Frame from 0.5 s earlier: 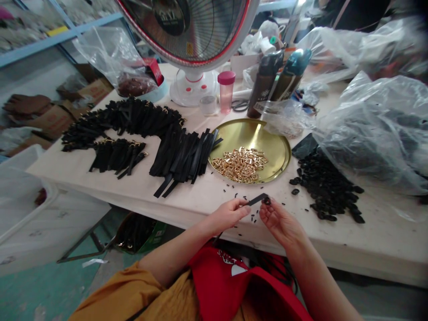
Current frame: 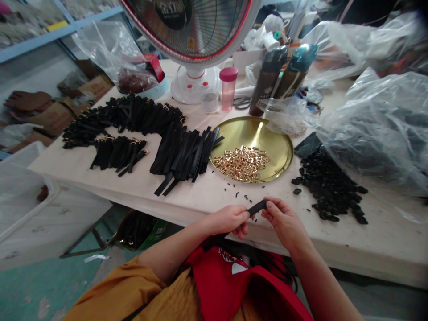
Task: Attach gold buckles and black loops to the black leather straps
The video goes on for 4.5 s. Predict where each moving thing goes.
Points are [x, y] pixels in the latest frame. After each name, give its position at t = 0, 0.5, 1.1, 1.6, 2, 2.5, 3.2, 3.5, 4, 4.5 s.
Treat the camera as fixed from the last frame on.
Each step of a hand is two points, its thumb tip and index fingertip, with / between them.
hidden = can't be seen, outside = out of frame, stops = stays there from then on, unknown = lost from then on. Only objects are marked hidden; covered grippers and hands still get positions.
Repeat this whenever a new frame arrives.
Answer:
black leather strap: [239, 219] [237, 220] [229, 203] [236, 196] [237, 200] [240, 200] [242, 208] [241, 213] [233, 209] [234, 208]
small black loop: [265, 204] [258, 214] hidden hidden hidden hidden hidden hidden hidden hidden
gold buckle: hidden hidden [259, 174] [255, 185] [253, 198] [253, 199] [256, 210] [258, 219] [249, 210] [249, 212]
left hand: [252, 214]/[256, 222] [251, 220]/[253, 221] [238, 188]/[240, 194] [251, 185]/[246, 191] [252, 195]/[247, 199] [250, 200]/[247, 199] [254, 212]/[256, 209] [254, 218]/[256, 215] [248, 207]/[246, 212] [246, 209]/[244, 212]
right hand: [268, 203]/[266, 199] [262, 210]/[260, 207] [260, 176]/[261, 174] [253, 186]/[256, 189] [256, 199]/[251, 200] [253, 204]/[251, 195] [255, 212]/[255, 193] [250, 211]/[252, 204] [248, 211]/[246, 204] [247, 215]/[244, 202]

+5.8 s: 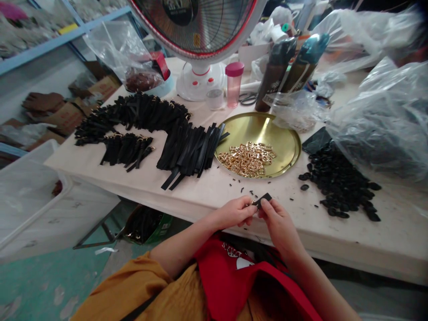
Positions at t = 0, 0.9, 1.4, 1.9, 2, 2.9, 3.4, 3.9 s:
black leather strap: [253, 207] [253, 204] [259, 199] [256, 197] [255, 194] [251, 204] [257, 202] [252, 215]
gold buckle: [259, 204] [255, 201] [257, 193] hidden hidden hidden [248, 198] hidden
small black loop: [304, 187] [304, 187] [304, 187] [292, 184] [281, 187] [259, 201] [258, 202] [263, 219]
left hand: [258, 209]/[254, 214] [261, 209]/[252, 213] [266, 202]/[264, 197] [264, 198]/[260, 204] [265, 196]/[262, 203] [257, 205]/[260, 208] [253, 207]/[253, 197] [259, 217]/[255, 214]
right hand: [261, 201]/[259, 208] [259, 201]/[261, 205] [275, 200]/[267, 206] [291, 186]/[292, 190] [285, 186]/[282, 190] [262, 200]/[257, 198] [275, 197]/[261, 202] [262, 216]/[255, 221]

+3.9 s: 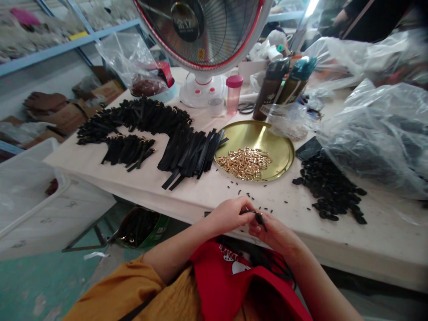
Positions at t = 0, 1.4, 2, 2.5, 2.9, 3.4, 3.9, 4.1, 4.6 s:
black leather strap: [249, 214] [251, 226] [252, 224] [252, 227] [253, 225] [252, 222] [253, 223] [255, 223] [256, 221]
small black loop: [259, 218] [257, 224] [257, 223] [257, 227] [257, 225] [258, 222] [258, 224] [260, 224] [261, 221]
left hand: [255, 215]/[252, 213] [258, 225]/[257, 224] [255, 226]/[251, 232] [253, 228]/[247, 237] [251, 228]/[246, 236] [257, 230]/[251, 235] [256, 228]/[255, 236] [259, 228]/[257, 236] [258, 229]/[254, 234]
right hand: [258, 214]/[252, 220] [259, 221]/[261, 225] [260, 222]/[261, 224] [261, 224]/[261, 226] [261, 223]/[261, 226] [263, 219]/[263, 222] [262, 220]/[258, 219] [263, 220]/[259, 218] [265, 215]/[260, 215]

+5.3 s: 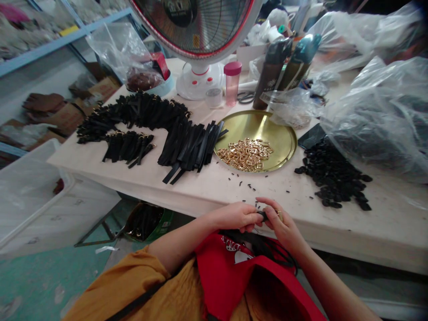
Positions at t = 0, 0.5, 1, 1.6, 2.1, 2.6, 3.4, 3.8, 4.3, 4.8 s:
black leather strap: [258, 215] [259, 210] [263, 198] [252, 191] [254, 187] stops
gold buckle: [280, 216] [279, 204] [278, 194] [278, 191] stops
small black loop: [263, 215] [264, 211] [268, 198] [270, 191] stops
black leather strap: hidden hidden hidden hidden [264, 208] [242, 192] [244, 205] [243, 210] [246, 209] [249, 199]
small black loop: hidden hidden hidden hidden hidden hidden hidden [281, 187] [278, 190] [267, 197]
left hand: [262, 219]/[259, 228] [263, 217]/[257, 225] [268, 201]/[259, 203] [190, 142]/[189, 145] [244, 190]/[250, 186] [258, 170]/[261, 173] [256, 191]/[269, 188] [256, 196]/[266, 192] [260, 195]/[269, 193] [270, 197]/[265, 197]
right hand: [265, 208]/[256, 201] [267, 206]/[260, 199] [271, 191]/[268, 191] [277, 189]/[277, 186] [265, 200]/[253, 204] [285, 178]/[281, 180] [306, 161]/[306, 159] [283, 184]/[283, 180] [279, 187]/[277, 189] [270, 191]/[270, 199]

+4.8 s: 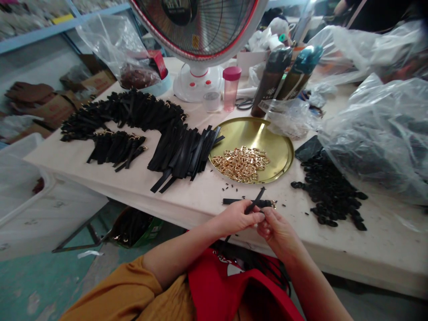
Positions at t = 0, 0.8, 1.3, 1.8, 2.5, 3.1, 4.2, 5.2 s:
black leather strap: [243, 217] [242, 219] [238, 228] [243, 223] [240, 218] [249, 229] [238, 233] [244, 246]
small black loop: [262, 215] [263, 223] [261, 230] [257, 223] [255, 220] [272, 216] [262, 224] [273, 217]
left hand: [265, 217]/[261, 215] [261, 218]/[256, 221] [261, 234]/[256, 229] [255, 225]/[257, 222] [252, 220]/[254, 214] [262, 229]/[263, 225] [261, 227]/[258, 228] [262, 226]/[278, 251]
right hand: [266, 209]/[265, 217] [266, 225]/[262, 229] [263, 230]/[262, 235] [256, 225]/[260, 227] [255, 228]/[258, 224] [267, 221]/[273, 222] [264, 227]/[259, 224] [277, 216]/[273, 218]

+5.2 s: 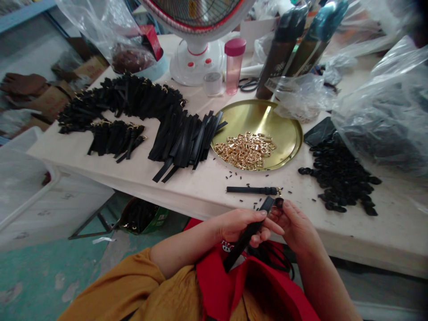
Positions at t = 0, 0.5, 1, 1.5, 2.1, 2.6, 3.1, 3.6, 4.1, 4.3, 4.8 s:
black leather strap: [249, 233] [251, 226] [254, 227] [257, 203] [233, 187] [233, 198] [240, 199] [244, 199] [245, 198] [254, 199] [257, 202]
small black loop: [278, 203] [276, 204] [272, 217] hidden hidden hidden hidden hidden hidden hidden hidden
gold buckle: hidden hidden hidden hidden [258, 161] [251, 187] [256, 197] [271, 185] [270, 192] [257, 197] [255, 205]
left hand: [267, 213]/[283, 237] [269, 221]/[276, 238] [270, 231]/[269, 250] [261, 199]/[261, 185] [239, 180]/[242, 186] [252, 186]/[248, 191] [253, 201]/[251, 202] [249, 200]/[255, 199] [248, 200]/[253, 198] [255, 203]/[259, 205] [257, 208]/[253, 212]
right hand: [282, 203]/[278, 205] [279, 200]/[276, 196] [273, 215]/[268, 211] [261, 199]/[257, 199] [261, 161]/[261, 165] [248, 194]/[254, 197] [255, 201]/[253, 193] [273, 186]/[273, 180] [272, 191]/[266, 188] [261, 197]/[258, 194] [263, 202]/[261, 206]

